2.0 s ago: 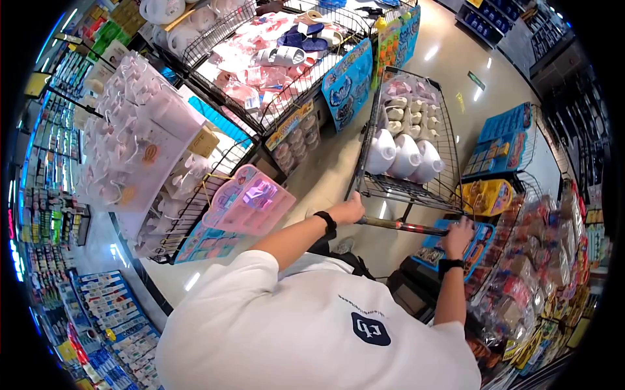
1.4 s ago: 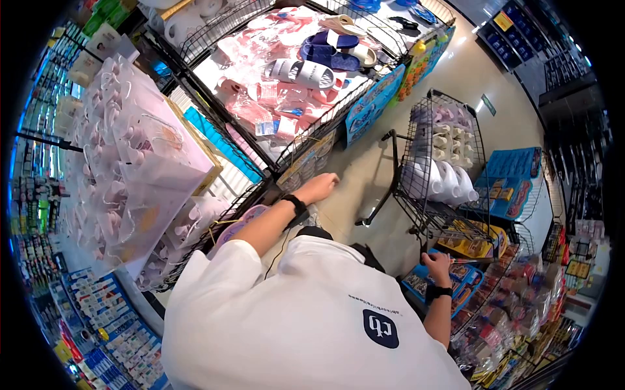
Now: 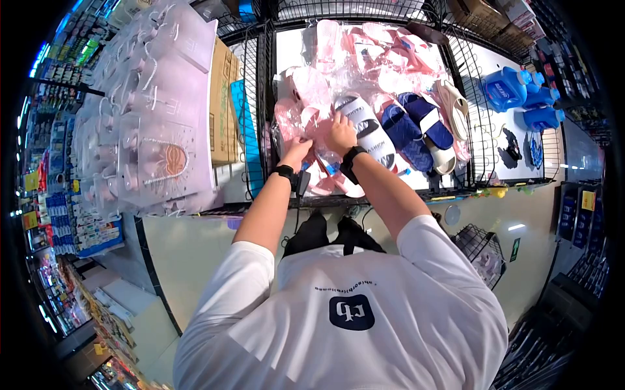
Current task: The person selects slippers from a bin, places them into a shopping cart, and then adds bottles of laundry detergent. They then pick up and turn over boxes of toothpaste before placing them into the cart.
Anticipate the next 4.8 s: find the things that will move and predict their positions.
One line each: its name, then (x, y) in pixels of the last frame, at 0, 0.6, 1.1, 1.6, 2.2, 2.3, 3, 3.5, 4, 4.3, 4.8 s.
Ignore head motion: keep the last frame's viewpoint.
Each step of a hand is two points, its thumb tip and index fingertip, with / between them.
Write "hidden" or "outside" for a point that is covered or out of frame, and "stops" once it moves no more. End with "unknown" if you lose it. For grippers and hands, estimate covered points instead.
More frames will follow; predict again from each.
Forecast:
pale blue FASHION slippers: (365, 129) (365, 129) (357, 125) (358, 137) (358, 132) (359, 130) (380, 147) (469, 230) (478, 291) (485, 295) (484, 289)
pink slipper in plastic wrap: (316, 125) (317, 120) (297, 131) (301, 143) (299, 142) (304, 147) stops
left hand: (310, 138)/(310, 135) (314, 134)/(311, 127) (304, 141)/(300, 138) (307, 149)/(306, 150) (310, 154)/(307, 161) (317, 163)/(313, 172) (380, 161)/(372, 135) (476, 243)/(479, 227) (485, 296)/(488, 279) (492, 297)/(494, 284) (489, 265)/(493, 261)
right hand: (328, 127)/(337, 116) (323, 124)/(334, 113) (352, 139)/(352, 128) (339, 178)/(341, 161) (359, 155)/(356, 140) (363, 155)/(363, 141) (387, 199)/(422, 169) (478, 277)/(481, 255) (469, 319)/(470, 311) (473, 320)/(474, 313) (471, 307)/(469, 308)

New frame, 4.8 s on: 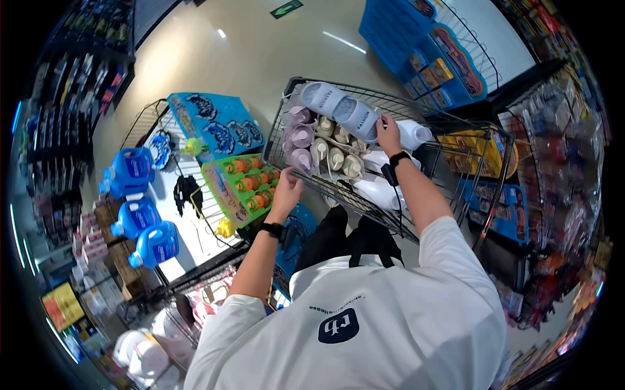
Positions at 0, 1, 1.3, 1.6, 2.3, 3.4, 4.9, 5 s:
bagged pair of pink slippers with blue label: hidden (273, 338) (273, 338) (273, 338) (268, 337) (267, 373) (283, 359) (283, 356)
left hand: (300, 178)/(293, 166) (313, 337)/(310, 334) (327, 358)/(326, 355) (318, 372)/(318, 368) (278, 337)/(281, 334) (283, 374)/(283, 373) (287, 364)/(292, 360) (288, 360)/(293, 357)
right hand: (379, 118)/(383, 114) (325, 236)/(323, 229) (311, 273)/(309, 267) (291, 325)/(288, 323) (277, 336)/(272, 325) (278, 375)/(276, 365) (301, 359)/(277, 358) (295, 355)/(275, 359)

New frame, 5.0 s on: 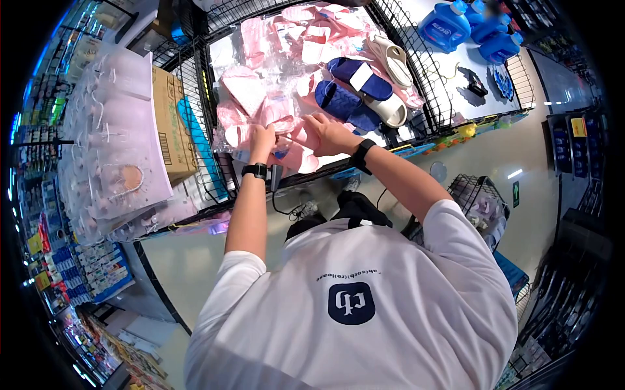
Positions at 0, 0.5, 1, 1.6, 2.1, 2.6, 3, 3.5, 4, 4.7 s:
black wire shopping cart: (480, 211) (480, 211) (480, 211) (480, 211) (480, 211) (480, 211) (480, 211) (480, 211) (480, 211) (493, 274)
bagged pair of pink slippers with blue label: (287, 119) (273, 98) (257, 104) (245, 104) (309, 108) (479, 209) (511, 261) (502, 234) (521, 235) (527, 213)
left hand: (271, 122)/(266, 128) (245, 106)/(248, 105) (226, 127)/(228, 122) (225, 135)/(227, 123) (287, 141)/(275, 118) (426, 198)/(436, 178) (485, 234)/(493, 223) (475, 224)/(475, 220) (484, 223)/(474, 221) (453, 171)/(449, 166)
right hand: (319, 151)/(306, 113) (312, 130)/(309, 106) (307, 96)/(308, 90) (301, 60)/(306, 61) (389, 86)/(385, 91) (474, 209)/(480, 200) (497, 257)/(496, 255) (488, 231)/(488, 230) (495, 238)/(500, 236) (448, 249)/(449, 243)

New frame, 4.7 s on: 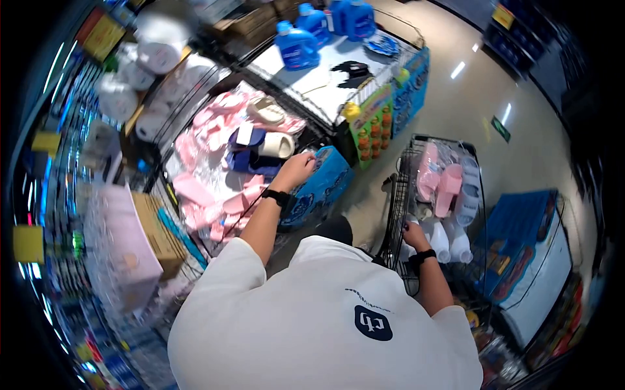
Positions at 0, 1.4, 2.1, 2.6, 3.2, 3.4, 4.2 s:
black wire shopping cart: (437, 219) (435, 215) (455, 194) (465, 177) (459, 130) stops
pair of navy slippers: (250, 150) (250, 150) (250, 150) (250, 150) (250, 150) (250, 150) (232, 151)
left hand: (313, 159)/(313, 157) (234, 209)/(237, 211) (234, 209)/(238, 211) (234, 207)/(237, 210) (246, 167)/(247, 167) (262, 133)/(264, 133) (255, 147)/(247, 141)
right hand: (404, 227)/(404, 221) (397, 245)/(403, 250) (427, 219)/(431, 225) (434, 213)/(447, 204) (284, 116)/(283, 112) (273, 116)/(283, 114) (275, 125)/(277, 127)

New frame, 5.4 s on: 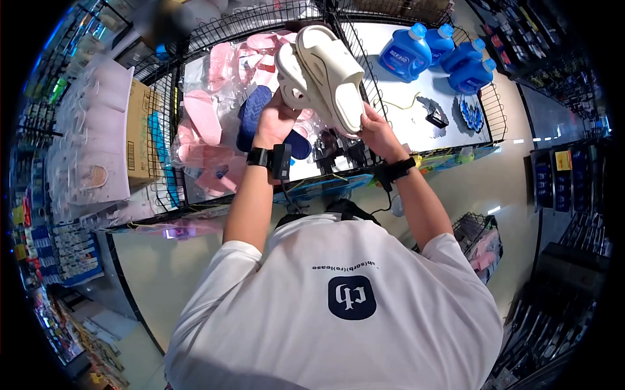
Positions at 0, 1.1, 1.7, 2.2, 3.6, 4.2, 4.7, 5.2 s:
pair of cream slippers: (320, 78) (309, 138) (297, 141) (292, 115) (460, 204) (499, 276) (497, 274) (494, 262)
left hand: (278, 88)/(287, 81) (287, 133)/(276, 108) (278, 147)/(257, 134) (236, 130)/(235, 130) (462, 210)/(460, 191) (496, 282)/(509, 272) (490, 281)/(487, 275) (487, 263)/(485, 260)
right hand: (362, 111)/(352, 97) (333, 134)/(336, 120) (322, 120)/(316, 103) (351, 83)/(348, 81) (456, 231)/(474, 217) (479, 289)/(490, 290) (481, 280)/(490, 287) (479, 268)/(488, 275)

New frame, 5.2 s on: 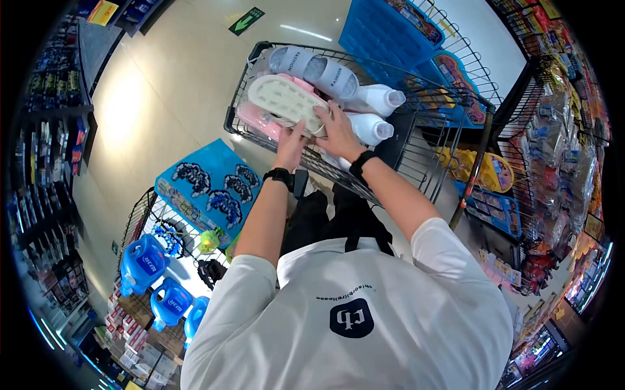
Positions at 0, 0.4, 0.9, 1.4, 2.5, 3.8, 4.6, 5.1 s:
black wire shopping cart: (347, 117) (347, 117) (350, 122) (330, 105) (329, 95) (304, 57) (256, 53) (248, 60)
left hand: (299, 119)/(296, 112) (293, 134)/(291, 136) (243, 216)/(246, 217) (275, 275)/(276, 273) (328, 295)/(332, 295) (239, 221)/(243, 221) (199, 92)/(202, 81) (199, 101)/(200, 98)
right hand: (317, 136)/(317, 106) (325, 141)/(330, 107) (339, 177)/(337, 164) (330, 168)/(319, 157) (337, 158)/(340, 151) (281, 119)/(283, 115) (254, 113)/(252, 108) (254, 117)/(243, 109)

